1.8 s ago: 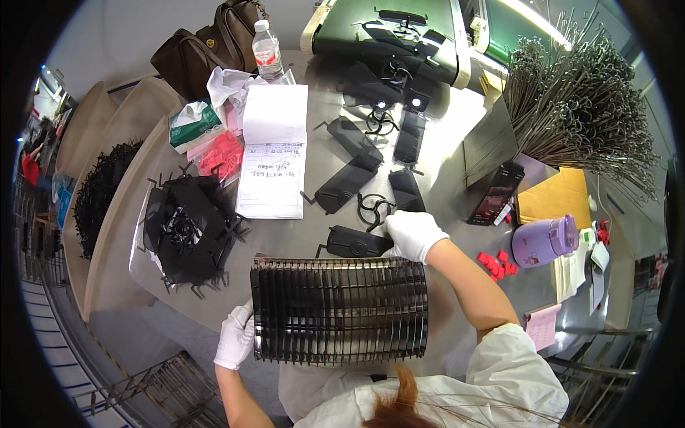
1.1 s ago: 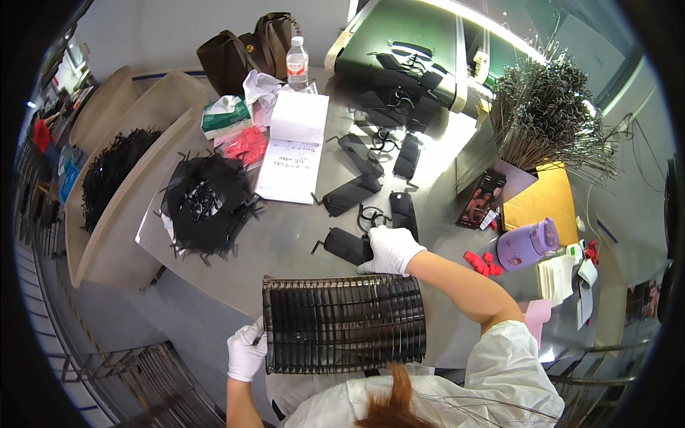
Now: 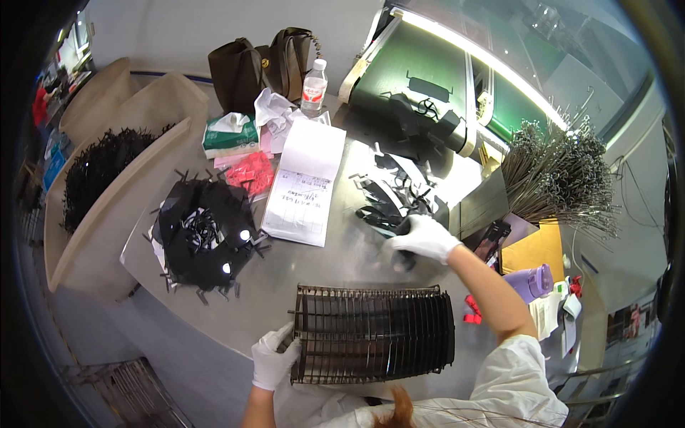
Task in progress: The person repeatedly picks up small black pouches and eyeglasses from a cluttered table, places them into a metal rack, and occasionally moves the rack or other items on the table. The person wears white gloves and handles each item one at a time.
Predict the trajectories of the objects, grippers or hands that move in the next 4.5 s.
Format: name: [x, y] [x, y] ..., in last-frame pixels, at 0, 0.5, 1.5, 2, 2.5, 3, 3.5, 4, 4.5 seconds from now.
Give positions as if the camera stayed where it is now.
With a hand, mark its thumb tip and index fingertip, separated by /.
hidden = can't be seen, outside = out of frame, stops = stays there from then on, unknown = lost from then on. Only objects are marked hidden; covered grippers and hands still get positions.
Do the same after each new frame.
metal rack filled with black panels: [372, 334] [375, 324] [368, 312] [368, 309] [368, 309] [368, 309] [367, 304] [372, 293] [379, 278]
black plastic sprue with panels: [398, 203] [345, 155] [210, 229] stops
black plastic sprue with panels: [400, 184] [358, 129] hidden hidden hidden hidden hidden hidden hidden
thin hooked metal rod: hidden hidden [596, 225] [608, 218] outside [194, 358] [213, 347] [205, 351] [242, 357]
left hand: [298, 340]/[292, 324] [311, 327]/[302, 312] [284, 316]/[280, 304] [257, 329]/[256, 320] [290, 402]/[287, 406] [190, 354]/[191, 341] [219, 345]/[222, 336] [206, 347]/[210, 340] [223, 353]/[227, 348]
right hand: [390, 241]/[404, 230] [335, 226]/[345, 192] [587, 235]/[588, 231] [608, 224]/[612, 227] outside [419, 338]/[412, 320] [352, 362]/[336, 327] [472, 321]/[472, 298] [468, 310]/[449, 304]

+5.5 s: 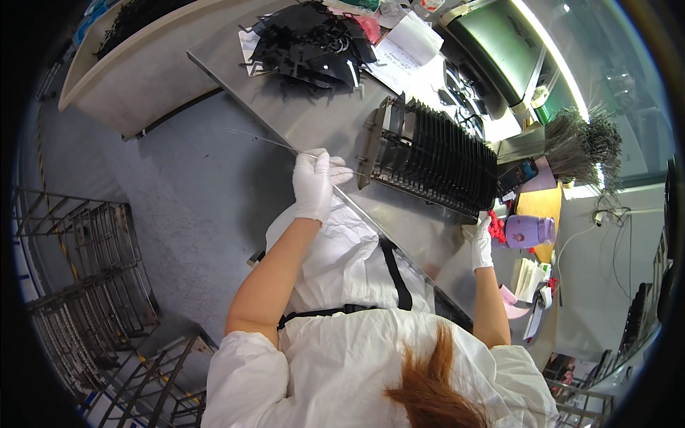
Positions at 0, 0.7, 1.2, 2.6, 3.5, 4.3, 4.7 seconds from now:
thin hooked metal rod: [302, 153] [314, 156] [320, 160] [315, 159] [324, 164] [327, 165] [333, 167]
left hand: [324, 151]/[325, 152] [313, 146]/[317, 148] [330, 154]/[330, 158] [304, 148]/[305, 149] [304, 150]/[305, 154] [297, 144]/[296, 146] [311, 151]/[313, 155]
right hand: [487, 216]/[468, 216] [478, 217]/[457, 221] [486, 218]/[478, 213] [432, 191]/[442, 157] [433, 189]/[443, 157] [451, 200]/[462, 168] [448, 199]/[461, 170]

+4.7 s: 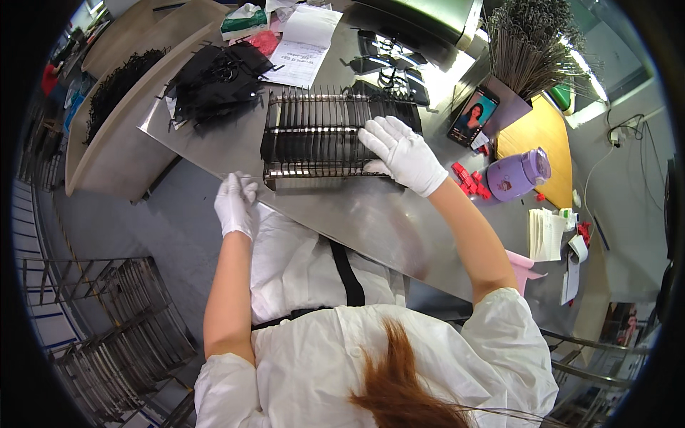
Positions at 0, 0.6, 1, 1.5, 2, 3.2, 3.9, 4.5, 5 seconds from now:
metal rack filled with black panels: [338, 139] [344, 140] [344, 141] [342, 140] [343, 136] [325, 177] [316, 154] [325, 169] [321, 172]
thin hooked metal rod: [257, 178] [249, 186] [250, 186] [249, 186] [303, 178] hidden hidden hidden hidden
thin hooked metal rod: hidden hidden hidden hidden hidden [571, 96] [275, 199] [210, 163] [215, 160]
left hand: [228, 172]/[238, 173] [228, 182]/[231, 178] [226, 179]/[235, 186] [226, 177]/[237, 185] [276, 184]/[249, 177] [263, 232]/[253, 225] [273, 166]/[260, 157] [214, 155]/[219, 155] [219, 152]/[223, 152]
right hand: [370, 169]/[366, 133] [392, 166]/[391, 132] [389, 162]/[388, 133] [393, 167]/[393, 134] [400, 167]/[400, 133] [578, 111]/[588, 115] [342, 332]/[323, 321] [352, 150]/[347, 112] [288, 180]/[261, 135]

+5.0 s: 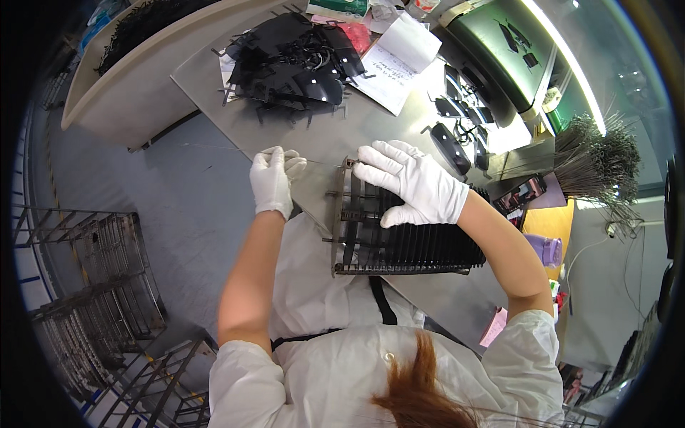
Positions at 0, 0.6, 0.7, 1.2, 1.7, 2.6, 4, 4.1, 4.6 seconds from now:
metal rack filled with black panels: [405, 223] [411, 223] [412, 225] [419, 230] [418, 231] [420, 232] [400, 217] [402, 219] [382, 222]
thin hooked metal rod: [270, 156] [291, 156] [295, 157] [306, 155] [294, 147] [291, 142] hidden hidden hidden
left hand: [278, 149]/[281, 150] [293, 150]/[295, 154] [279, 146]/[282, 148] [288, 145]/[288, 147] [266, 130]/[267, 130] [278, 127]/[276, 128] [343, 153]/[352, 163] [348, 146]/[358, 158] [343, 156]/[345, 139]
right hand: [380, 227]/[359, 164] [400, 221]/[382, 169] [407, 222]/[391, 170] [421, 217]/[408, 173] [447, 227]/[440, 183] [459, 230]/[459, 188] [482, 177]/[454, 190] [483, 181]/[456, 193] [481, 242]/[481, 242]

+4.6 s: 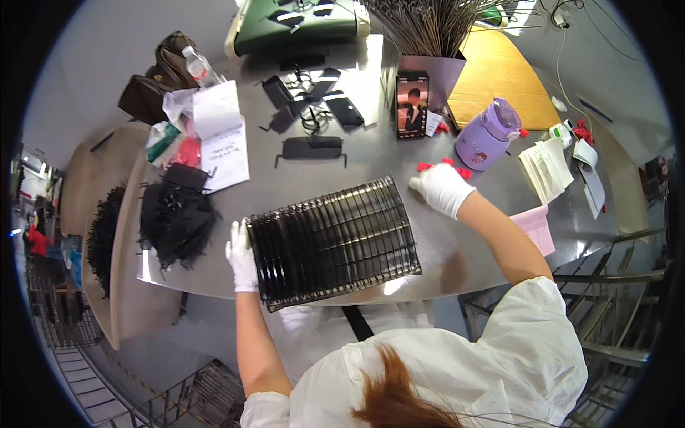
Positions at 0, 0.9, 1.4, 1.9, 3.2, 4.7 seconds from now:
metal rack filled with black panels: [334, 244] [340, 234] [348, 231] [335, 231] [416, 209] hidden
small red clip: [424, 167] hidden hidden [465, 213] hidden hidden
left hand: [252, 237]/[247, 222] [267, 245]/[251, 222] [269, 227]/[263, 237] [273, 289]/[268, 278] [429, 349]/[442, 336] [228, 361]/[173, 335]
right hand: [419, 186]/[420, 186] [408, 193]/[399, 198] [425, 191]/[416, 194] [456, 216]/[457, 206] [447, 280]/[442, 272] unknown

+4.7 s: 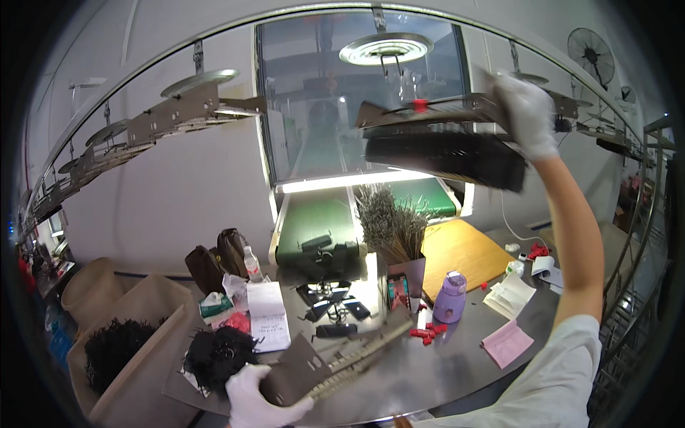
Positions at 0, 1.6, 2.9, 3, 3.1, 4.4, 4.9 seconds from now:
black plastic sprue with panels: [219, 355] [219, 355] [260, 401] [243, 404] [229, 416] outside [268, 424]
empty metal rack: [334, 362] [357, 391] [351, 372] stops
glossy black plastic panel: hidden hidden [301, 370] [315, 368] [326, 372] [338, 363] [309, 382]
glossy black plastic panel: hidden hidden hidden hidden [207, 365] [332, 355] [313, 381]
left hand: [307, 396]/[276, 375] [308, 396]/[294, 396] [287, 371]/[266, 352] [269, 373]/[247, 355] [229, 380]/[207, 369] [212, 401]/[255, 389] [250, 389]/[279, 385]
right hand: [497, 80]/[498, 93] [363, 246]/[350, 229] [314, 383]/[302, 357] [319, 376]/[308, 359] [330, 369]/[321, 372] [327, 368]/[327, 375] [302, 387]/[317, 368]

